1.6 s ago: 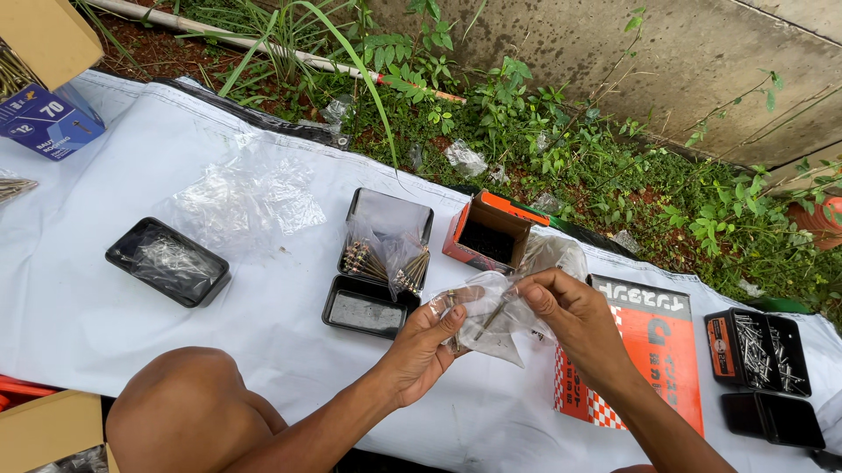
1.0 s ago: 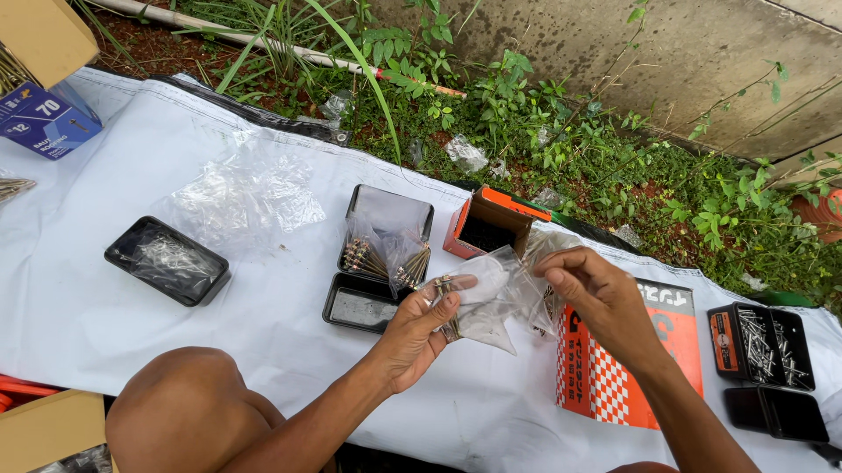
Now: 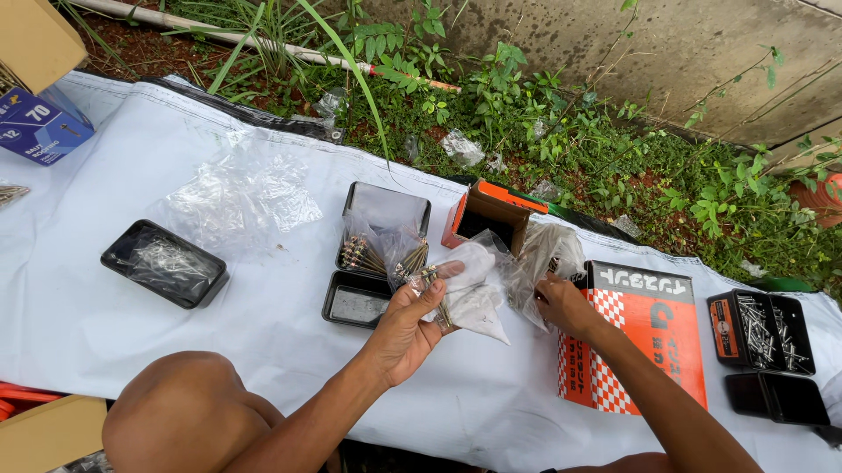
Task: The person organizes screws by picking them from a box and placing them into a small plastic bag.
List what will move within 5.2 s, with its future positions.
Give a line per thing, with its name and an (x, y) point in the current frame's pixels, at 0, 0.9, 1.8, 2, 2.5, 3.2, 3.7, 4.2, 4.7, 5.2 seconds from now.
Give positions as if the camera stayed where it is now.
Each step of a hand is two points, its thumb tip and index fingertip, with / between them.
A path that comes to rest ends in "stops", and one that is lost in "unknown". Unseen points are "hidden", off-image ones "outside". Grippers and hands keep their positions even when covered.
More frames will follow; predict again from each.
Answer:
small clear bag of screws: (447, 280) (445, 272) (462, 294) (448, 287) (456, 290) (460, 287) (465, 288) (465, 292) stops
white cloth: (474, 300) (472, 284) (499, 304) (480, 304) (499, 299) (504, 297) (506, 299) (506, 302) (507, 308) (502, 311)
long metal screw: hidden (527, 303) (522, 285) (541, 287) (554, 244) (564, 254) (521, 293) (507, 296) (476, 313) hidden
left hand: (443, 280)/(458, 263) (440, 277)/(458, 260) (456, 284)/(482, 278) (442, 280)/(464, 273) (450, 282)/(477, 274) (454, 284)/(479, 275) (459, 282)/(483, 269) (460, 287)/(482, 270) (466, 297)/(486, 274) (469, 302)/(484, 282)
right hand: (537, 304)/(539, 298) (550, 299)/(544, 288) (531, 276)/(531, 267) (569, 271)/(561, 270) (599, 223)/(584, 230) (605, 236)/(618, 235) (536, 263)/(543, 257) (527, 271)/(527, 267) (517, 288)/(507, 280) (537, 280)/(522, 272)

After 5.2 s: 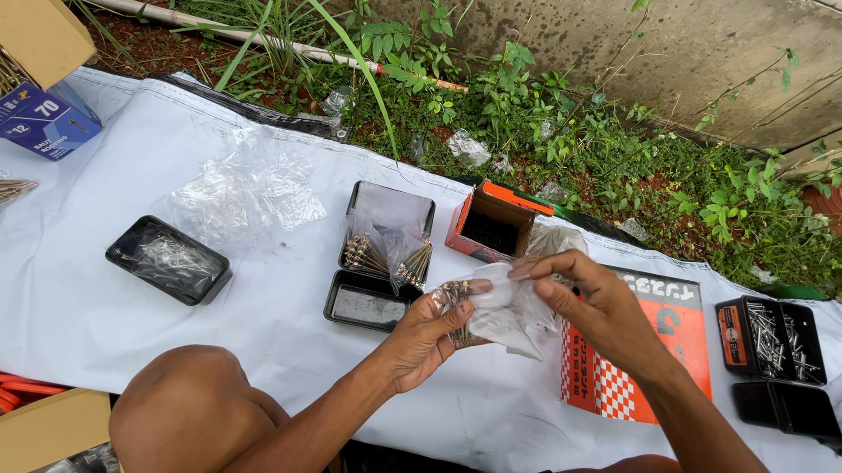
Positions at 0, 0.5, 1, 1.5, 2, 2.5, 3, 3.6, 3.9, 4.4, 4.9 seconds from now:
small clear bag of screws: (470, 301) (463, 291) (464, 296) (463, 300) (467, 315) (456, 296) (452, 292) (464, 292) stops
white cloth: (504, 315) (495, 301) (498, 305) (495, 310) (497, 317) (489, 288) (488, 294) (493, 297) stops
long metal screw: hidden hidden hidden (529, 332) (529, 301) (541, 292) (565, 252) (555, 271) (552, 272) (520, 301) (474, 306)
left hand: (471, 305)/(487, 285) (462, 293)/(473, 272) (459, 297)/(480, 280) (466, 299)/(489, 285) (471, 310)/(493, 305) (451, 286)/(474, 277) (453, 286)/(475, 274) (468, 302)/(485, 272) (464, 303)/(484, 272) (465, 291)/(486, 274) (461, 292)/(482, 272)
right hand: (541, 285)/(525, 276) (554, 302)/(550, 297) (543, 297)/(547, 306) (539, 328)/(541, 326) (520, 316)/(525, 306) (559, 276)/(563, 255) (605, 239)/(622, 231) (588, 257)/(605, 246) (586, 256)/(604, 250) (538, 280)/(539, 266) (506, 314)/(514, 242)

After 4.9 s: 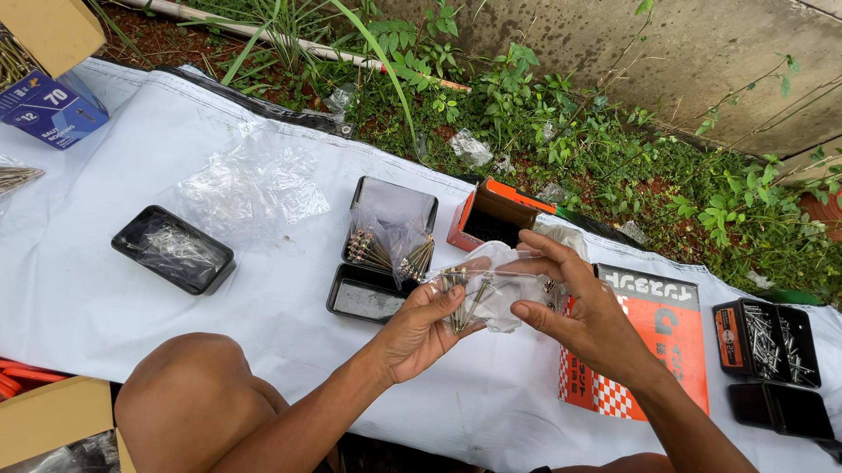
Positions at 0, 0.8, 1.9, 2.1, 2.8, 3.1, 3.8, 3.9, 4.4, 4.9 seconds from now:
small clear bag of screws: (470, 292) (459, 282) (474, 300) (475, 309) (471, 305) stops
white cloth: (500, 294) (485, 288) (511, 305) (509, 317) (504, 316) (505, 314) stops
long metal screw: hidden hidden (526, 335) (521, 336) (501, 340) (497, 339) (510, 333) (506, 333) (488, 335) (555, 254)
left hand: (463, 287)/(485, 268) (460, 285)/(471, 265) (477, 305)/(501, 286) (478, 316)/(504, 298) (472, 310)/(495, 296) (475, 310)/(497, 296) (471, 309)/(493, 295) stops
right hand: (508, 309)/(517, 238) (566, 291)/(557, 286) (553, 300)/(542, 303) (533, 299)/(528, 304) (524, 306)/(507, 307) (525, 306)/(512, 303) (527, 286)/(527, 297) (524, 286)/(528, 298) (517, 304)/(495, 296) (580, 246)/(568, 239)

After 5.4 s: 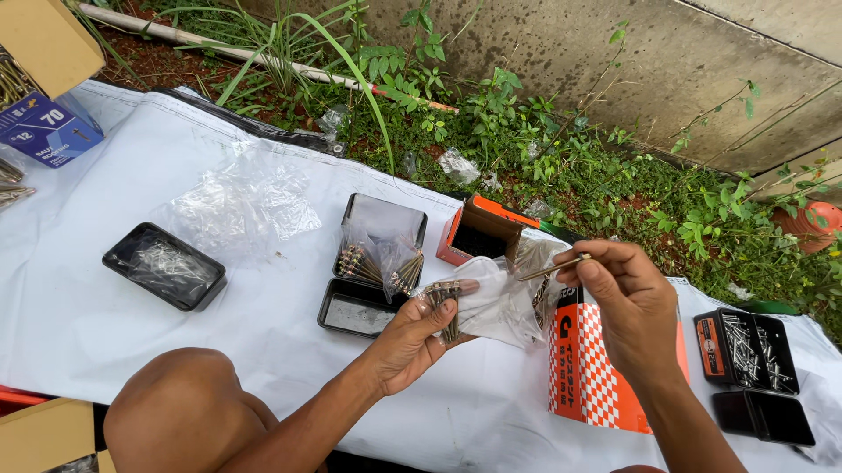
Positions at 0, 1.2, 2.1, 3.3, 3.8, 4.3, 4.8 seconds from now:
small clear bag of screws: (455, 304) (463, 309) (448, 308) (344, 297) (335, 307) (343, 305) (343, 305)
white cloth: (496, 306) (494, 314) (474, 335) (467, 387) (471, 399) (477, 382) (480, 377)
left hand: (455, 303)/(475, 285) (468, 316)/(482, 289) (456, 316)/(462, 302) (490, 399)/(497, 393) (484, 394)/(493, 389) (490, 390)/(497, 384) (491, 378)/(498, 374)
right hand: (583, 266)/(579, 249) (506, 306)/(490, 294) (463, 307)/(464, 267) (346, 276)/(352, 287) (334, 275)/(333, 288) (425, 203)/(420, 196) (409, 216)/(411, 213)

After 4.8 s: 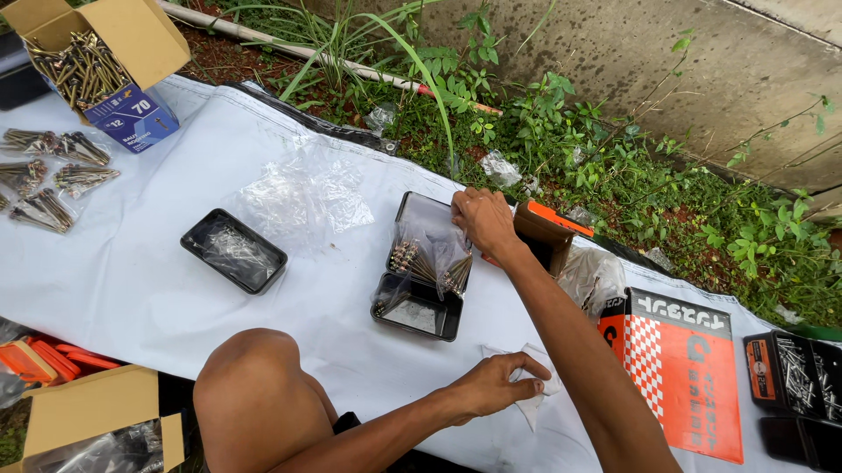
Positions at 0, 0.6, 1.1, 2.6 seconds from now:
white cloth: (529, 382) (540, 378) (533, 312) (516, 296)
small empty clear bag: (445, 226) (448, 202) (513, 290) (478, 291)
left hand: (541, 384)/(546, 381) (542, 374)/(551, 372) (448, 272)/(522, 284) (490, 288)/(491, 293)
right hand: (457, 218)/(460, 215) (475, 200)/(475, 201) (559, 298)/(554, 301) (615, 307)/(611, 301)

